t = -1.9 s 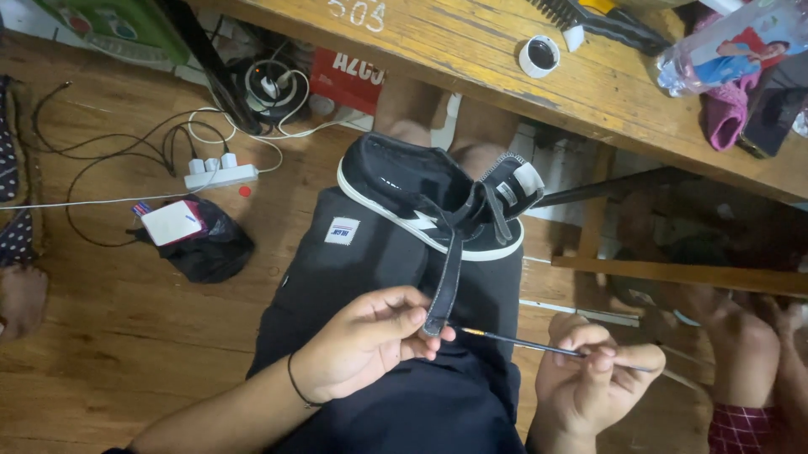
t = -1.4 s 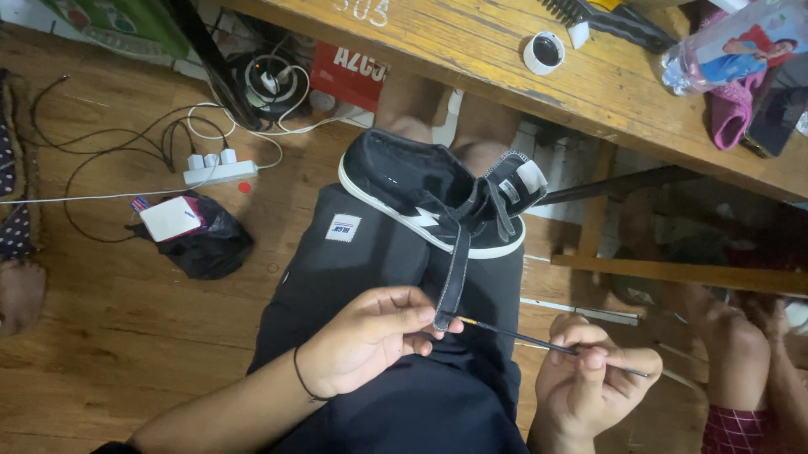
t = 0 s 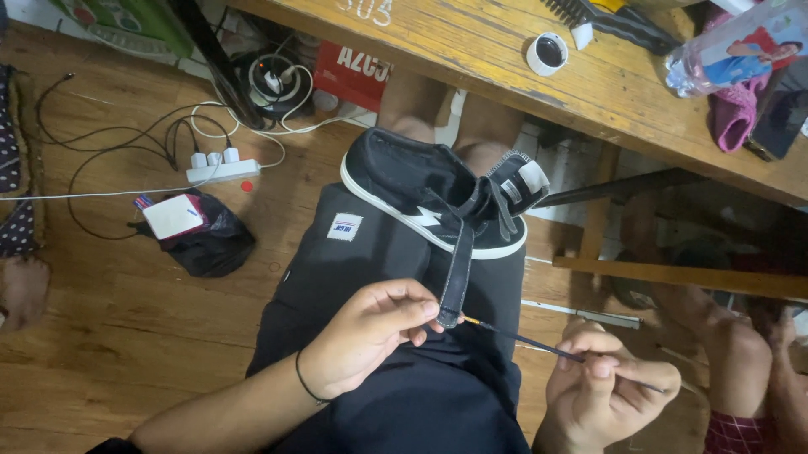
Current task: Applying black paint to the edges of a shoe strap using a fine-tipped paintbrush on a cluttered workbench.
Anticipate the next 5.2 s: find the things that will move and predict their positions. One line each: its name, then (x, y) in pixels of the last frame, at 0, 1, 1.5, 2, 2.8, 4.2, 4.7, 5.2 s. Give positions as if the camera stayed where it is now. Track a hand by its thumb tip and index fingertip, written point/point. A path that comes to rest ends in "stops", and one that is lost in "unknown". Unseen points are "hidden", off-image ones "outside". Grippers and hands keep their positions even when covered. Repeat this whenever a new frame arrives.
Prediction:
thin black paintbrush: (561, 353) (573, 360) (573, 357) (685, 135) (702, 87) (553, 349) stops
right hand: (597, 362)/(624, 369) (609, 362)/(645, 371) (603, 356)/(640, 367) (770, 142)/(752, 142) (747, 87)/(758, 101) (596, 364)/(618, 360) stops

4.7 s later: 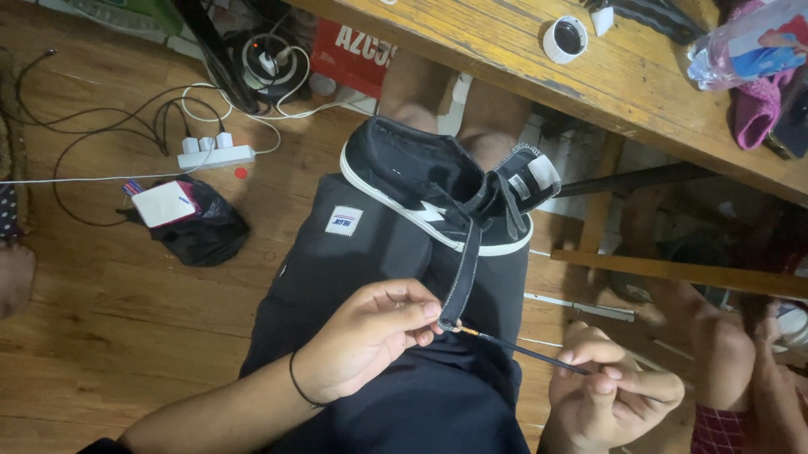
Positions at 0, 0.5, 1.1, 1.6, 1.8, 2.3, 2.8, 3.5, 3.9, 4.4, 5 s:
thin black paintbrush: (559, 364) (562, 366) (561, 365) (561, 365) (557, 365) (562, 366) (561, 366) (566, 367) (569, 368) (569, 367) (605, 351)
right hand: (603, 385)/(621, 381) (606, 389)/(625, 384) (603, 389)/(623, 387) (604, 391)/(623, 384) (601, 387)/(621, 384) (606, 385)/(628, 386) (605, 390)/(625, 384) (612, 391)/(633, 387) (613, 386)/(634, 389) (613, 387)/(638, 387) (657, 355)/(687, 353)

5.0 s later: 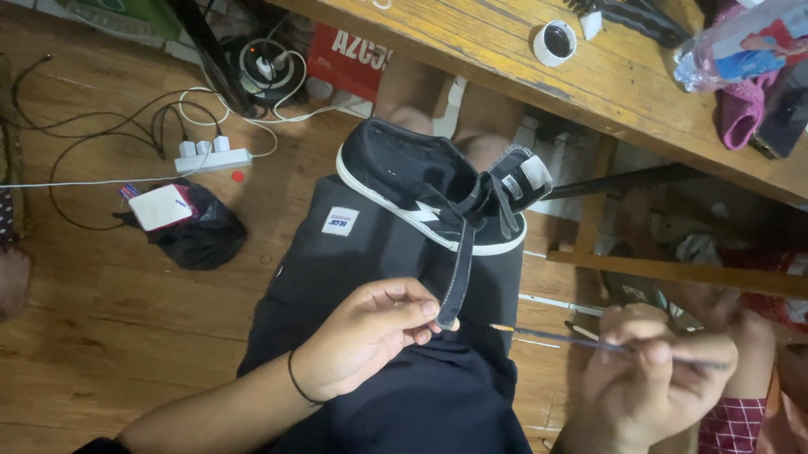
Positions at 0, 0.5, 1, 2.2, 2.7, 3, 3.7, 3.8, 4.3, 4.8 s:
thin black paintbrush: (601, 346) (575, 308) (572, 315) (580, 326) (578, 329) (578, 330) (561, 319) (558, 318) (562, 322) (579, 334)
right hand: (652, 348)/(682, 345) (614, 290)/(643, 302) (607, 299)/(633, 313) (611, 310)/(645, 322) (609, 314)/(643, 325) (608, 315)/(640, 328) (608, 314)/(622, 312) (603, 313)/(615, 310) (604, 317)/(619, 312) (622, 336)/(645, 331)

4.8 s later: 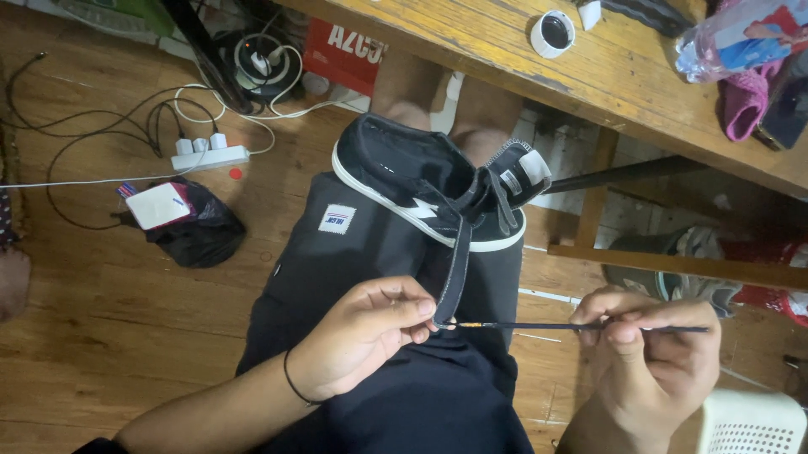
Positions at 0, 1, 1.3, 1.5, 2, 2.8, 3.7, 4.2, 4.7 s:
thin black paintbrush: (577, 327) (579, 332) (584, 332) (578, 332) (583, 331) (582, 334) (582, 340) (583, 338) (572, 304)
right hand: (620, 327)/(644, 322) (622, 330)/(644, 327) (632, 335)/(661, 332) (620, 333)/(646, 329) (626, 335)/(655, 332) (621, 335)/(652, 335) (626, 342)/(656, 339) (628, 343)/(659, 340) (617, 302)/(639, 304)

